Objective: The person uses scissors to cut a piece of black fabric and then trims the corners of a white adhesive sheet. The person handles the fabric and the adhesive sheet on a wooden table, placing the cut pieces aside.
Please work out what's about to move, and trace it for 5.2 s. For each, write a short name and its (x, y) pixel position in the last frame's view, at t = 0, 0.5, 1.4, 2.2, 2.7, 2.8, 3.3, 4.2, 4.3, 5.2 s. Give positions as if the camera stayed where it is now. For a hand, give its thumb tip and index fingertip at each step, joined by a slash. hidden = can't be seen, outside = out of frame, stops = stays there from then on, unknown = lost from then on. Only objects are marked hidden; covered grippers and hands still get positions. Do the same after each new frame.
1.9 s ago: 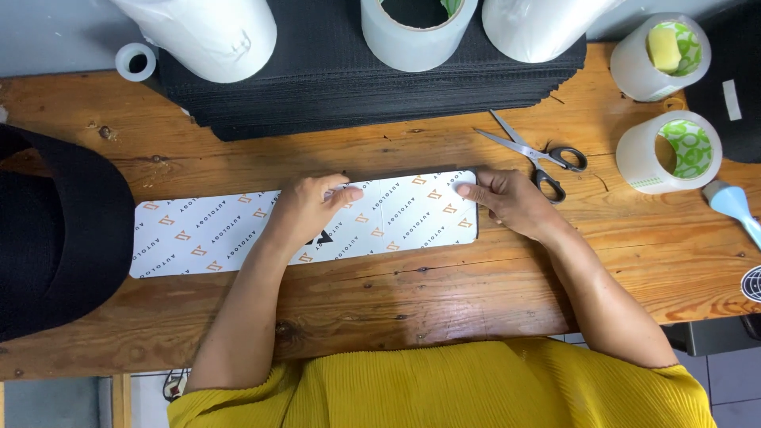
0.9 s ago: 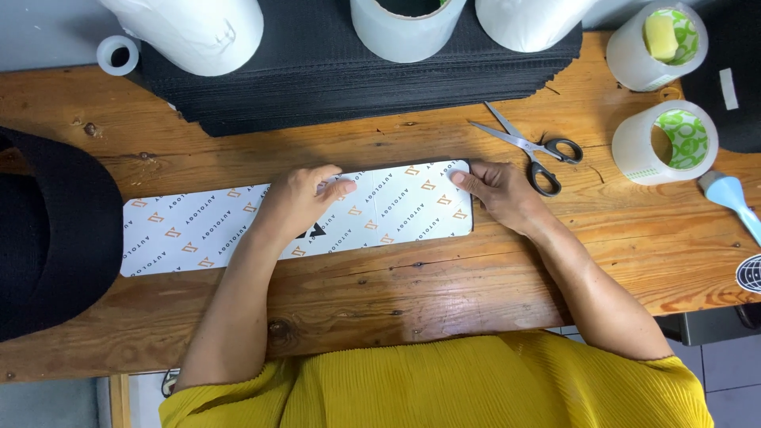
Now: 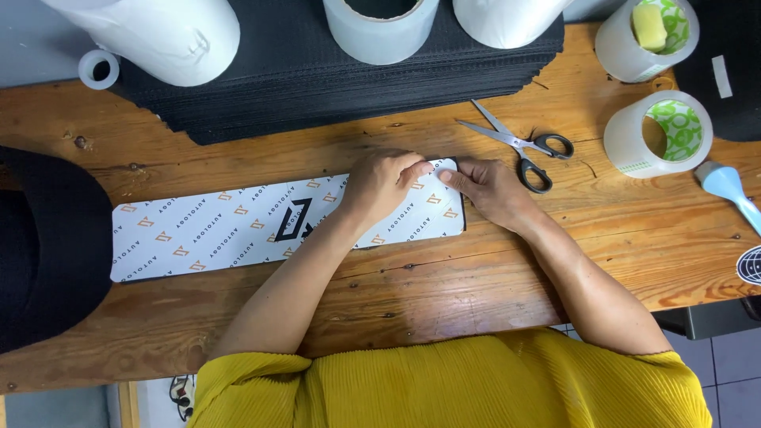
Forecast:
black-handled scissors: (522, 145) (522, 145) (522, 145) (522, 145) (521, 143) (524, 145) (522, 149) (483, 216) (479, 223) (462, 218)
left hand: (428, 168)/(424, 167) (430, 162)/(419, 165) (414, 149)/(403, 158) (419, 148)/(405, 150) (419, 151)/(407, 151) (419, 150)/(407, 150) (417, 150)/(407, 148) (416, 139)/(402, 151) (417, 141)/(404, 147) (414, 138)/(403, 138)
right hand: (442, 173)/(462, 199) (438, 172)/(460, 200) (437, 181)/(440, 204) (499, 156)/(502, 144) (540, 174)/(552, 147) (538, 176)/(556, 147) (537, 172)/(556, 162) (478, 238)/(478, 246) (471, 246)/(475, 257) (464, 247)/(469, 260)

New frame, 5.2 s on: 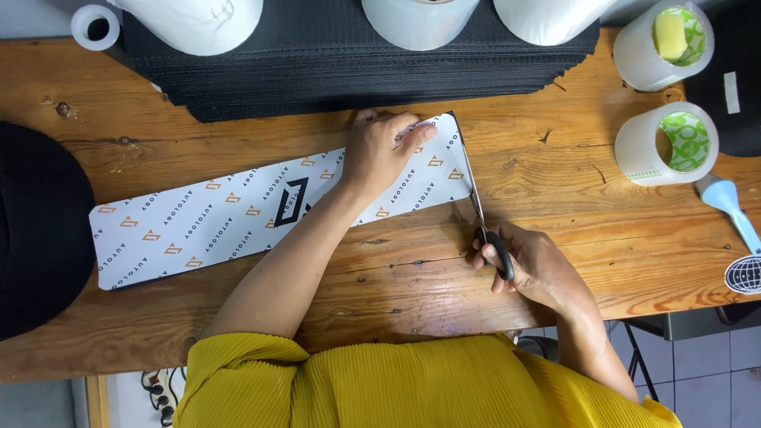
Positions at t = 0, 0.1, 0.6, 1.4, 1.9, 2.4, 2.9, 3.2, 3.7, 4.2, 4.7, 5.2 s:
black-handled scissors: (482, 216) (480, 214) (476, 193) (478, 188) (479, 190) (475, 187) stops
left hand: (434, 130)/(420, 130) (432, 125)/(418, 126) (424, 111)/(409, 114) (420, 105)/(406, 108) (422, 108)/(408, 109) (421, 109)/(407, 109) (421, 107)/(407, 107) (419, 106)/(405, 106) (416, 107)/(404, 109) (421, 112)/(407, 113) stops
right hand: (479, 246)/(481, 258) (480, 242)/(481, 255) (480, 215)/(482, 234) (482, 218)/(475, 219) (481, 213)/(475, 220) (479, 216)/(478, 221) (473, 218)/(476, 223) (472, 217)/(475, 221) (476, 220)/(482, 225) (471, 223)/(478, 224) stops

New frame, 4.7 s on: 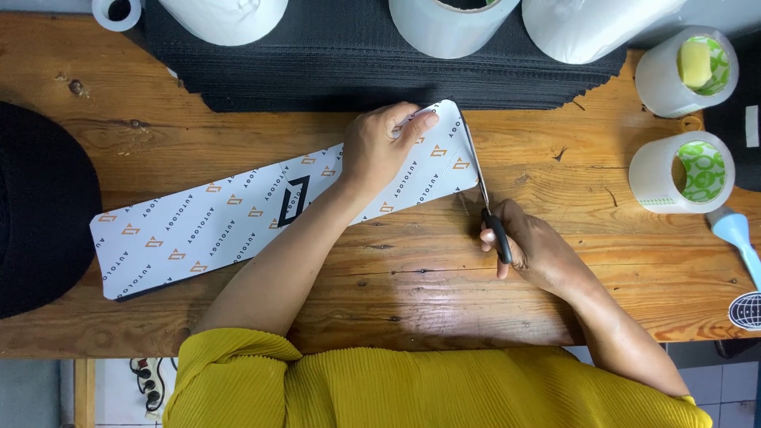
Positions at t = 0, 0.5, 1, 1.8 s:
left hand: (435, 118)/(421, 119) (434, 118)/(422, 120) (438, 123)/(426, 125) (441, 126)/(430, 133)

